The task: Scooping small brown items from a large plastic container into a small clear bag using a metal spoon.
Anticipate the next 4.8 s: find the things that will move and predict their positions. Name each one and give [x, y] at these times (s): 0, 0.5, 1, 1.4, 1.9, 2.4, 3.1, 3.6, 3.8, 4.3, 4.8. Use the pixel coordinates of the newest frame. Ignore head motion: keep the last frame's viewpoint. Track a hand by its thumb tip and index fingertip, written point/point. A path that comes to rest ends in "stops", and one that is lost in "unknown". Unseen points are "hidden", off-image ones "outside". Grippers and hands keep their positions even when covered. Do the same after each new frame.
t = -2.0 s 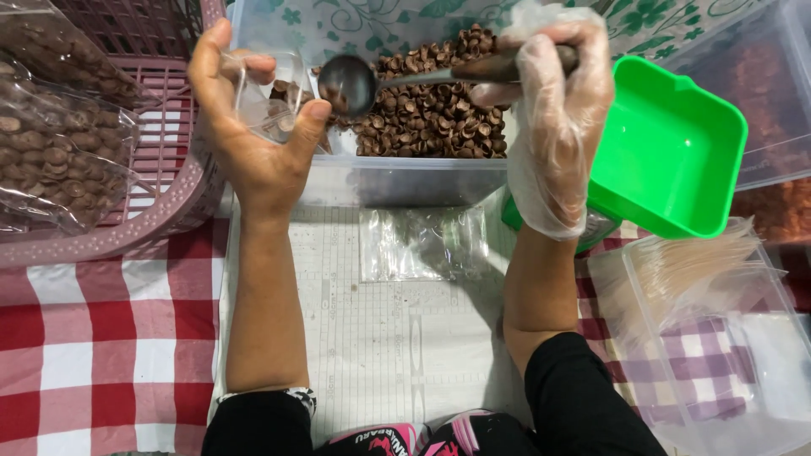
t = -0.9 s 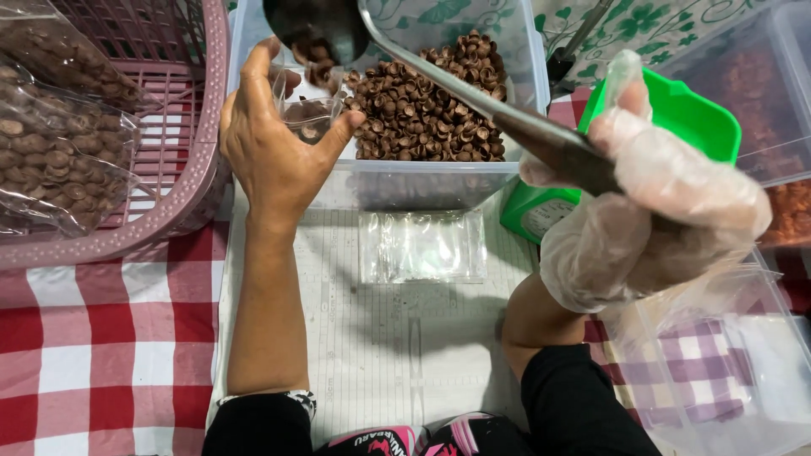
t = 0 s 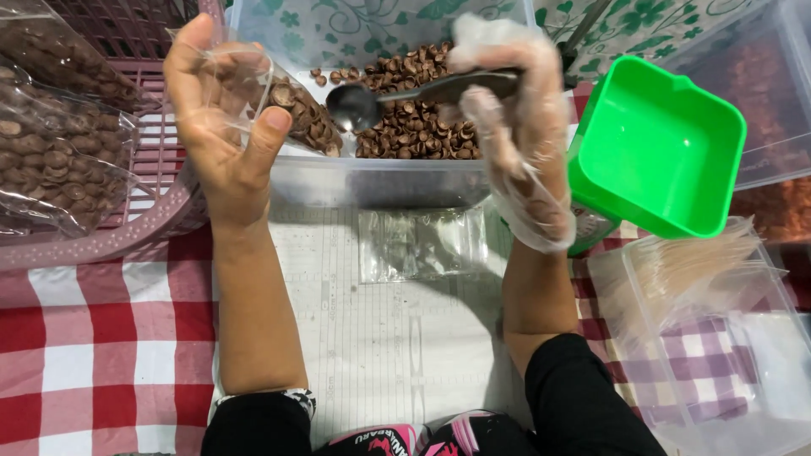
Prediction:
metal ladle with dark handle: [424, 92] [385, 135] [390, 140] [417, 118] [434, 108] [453, 84] [535, 51] [472, 113] [453, 145] [485, 131] [504, 71]
small clear zip bag of brown pieces: [272, 101] [267, 104] [271, 105] [269, 106] [267, 101] [268, 102] [317, 109] [313, 108] [310, 108] [306, 109] [289, 103]
left hand: [277, 109]/[206, 27] [287, 109]/[215, 29] [290, 113]/[219, 32] [292, 115]/[219, 32] [293, 114]/[218, 33] [302, 109]/[224, 33] [365, 112]/[284, 52] [364, 111]/[285, 52] [361, 113]/[279, 52] [354, 106]/[269, 48] [342, 95]/[254, 43]
right hand: [476, 96]/[476, 58] [415, 132]/[420, 96] [417, 120]/[399, 110] [467, 68]/[467, 57] [501, 42]/[509, 42] [536, 34]/[554, 32] [703, 84]/[708, 71] [565, 211]/[537, 178] [567, 234]/[540, 237] [583, 178]/[544, 137] [599, 74]/[611, 58]

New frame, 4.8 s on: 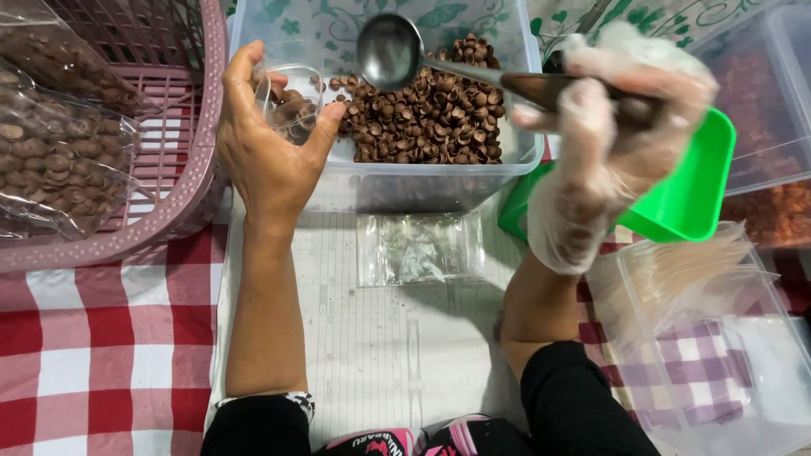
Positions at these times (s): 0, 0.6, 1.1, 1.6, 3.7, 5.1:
metal ladle with dark handle: [501, 79] [423, 102] [414, 127] [479, 70] [419, 119] [417, 144]
right hand: [591, 82]/[602, 67] [439, 89]/[461, 73] [427, 138]/[439, 125] [504, 75]/[526, 50] [427, 136]/[443, 149] [472, 127]/[460, 146]

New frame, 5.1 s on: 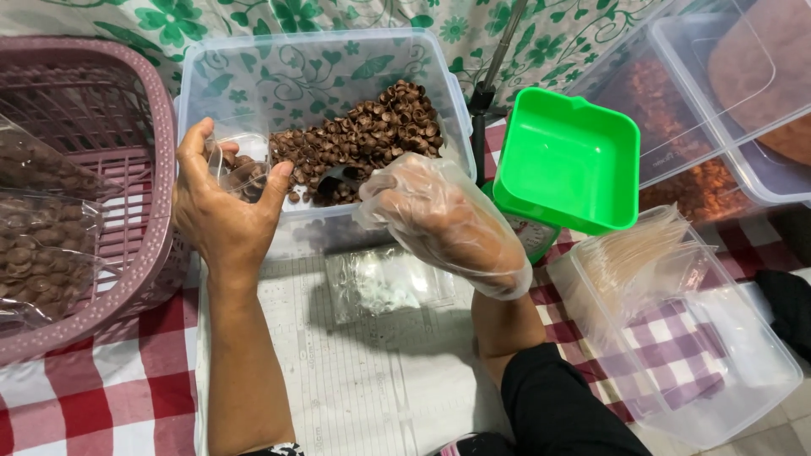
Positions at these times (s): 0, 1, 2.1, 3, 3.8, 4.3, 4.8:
metal ladle with dark handle: [352, 187] [343, 193] [347, 178] [359, 151] [352, 153] stops
small clear zip bag of brown pieces: [242, 171] [242, 171] [241, 169] [231, 170] [228, 251] [303, 206] [313, 188]
left hand: [288, 161]/[207, 125] [288, 160]/[207, 127] [285, 160]/[205, 128] [275, 163]/[190, 126] [286, 281]/[121, 221] [340, 295]/[212, 175] [341, 220]/[289, 176]
right hand: [404, 164]/[391, 184] [354, 207]/[313, 164] [345, 188]/[332, 151] [369, 181]/[350, 155] [343, 243]/[336, 161] [337, 262]/[343, 189] [345, 216]/[323, 142]

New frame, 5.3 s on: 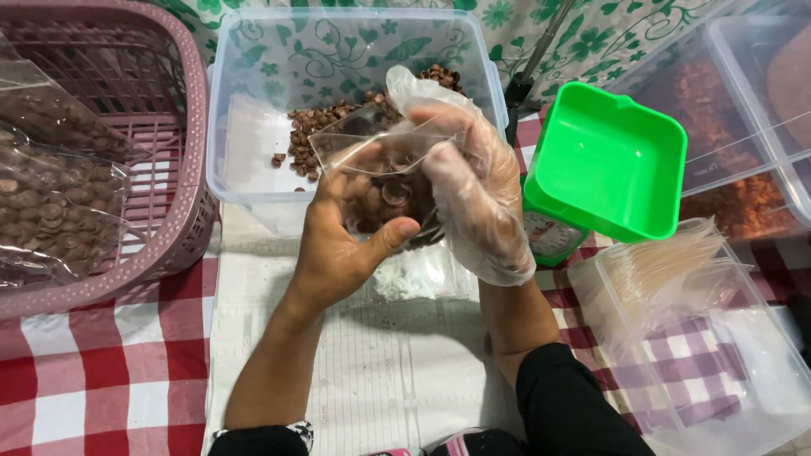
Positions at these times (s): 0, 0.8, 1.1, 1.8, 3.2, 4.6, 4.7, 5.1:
small clear zip bag of brown pieces: [383, 184] [376, 185] [375, 185] [419, 180] [698, 136] [654, 175] stops
left hand: [411, 224]/[379, 149] [397, 213]/[371, 142] [395, 216]/[372, 146] [408, 250]/[404, 172] [364, 178]/[330, 129] [362, 177]/[332, 133] stops
right hand: [431, 152]/[408, 117] [439, 147]/[439, 140] [435, 148]/[427, 150] [504, 135]/[489, 142] [773, 179]/[754, 189] [771, 206]/[766, 204] [763, 205]/[760, 201] [614, 210]/[644, 152]

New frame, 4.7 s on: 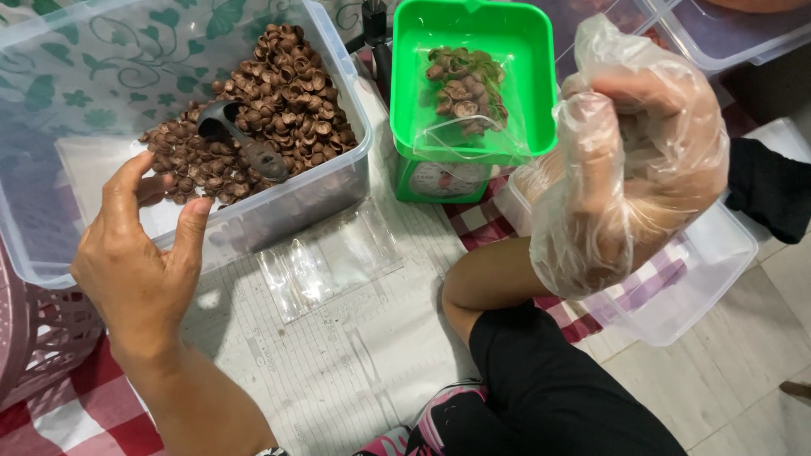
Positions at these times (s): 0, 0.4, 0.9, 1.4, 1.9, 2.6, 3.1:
small clear zip bag of brown pieces: [468, 100] [468, 100] [457, 85] [448, 50] [259, 243] [203, 243] [63, 220]
left hand: [204, 197]/[147, 157] [203, 194]/[147, 157] [204, 193]/[147, 154] [201, 195]/[142, 155] [266, 289]/[107, 222] [241, 277]/[202, 200] [135, 247]/[62, 202]
right hand: [586, 99]/[589, 92] [442, 156]/[457, 71] [449, 141]/[438, 88] [516, 128]/[519, 45] [405, 201]/[369, 167] [243, 209]/[216, 145] [294, 107]/[219, 138]

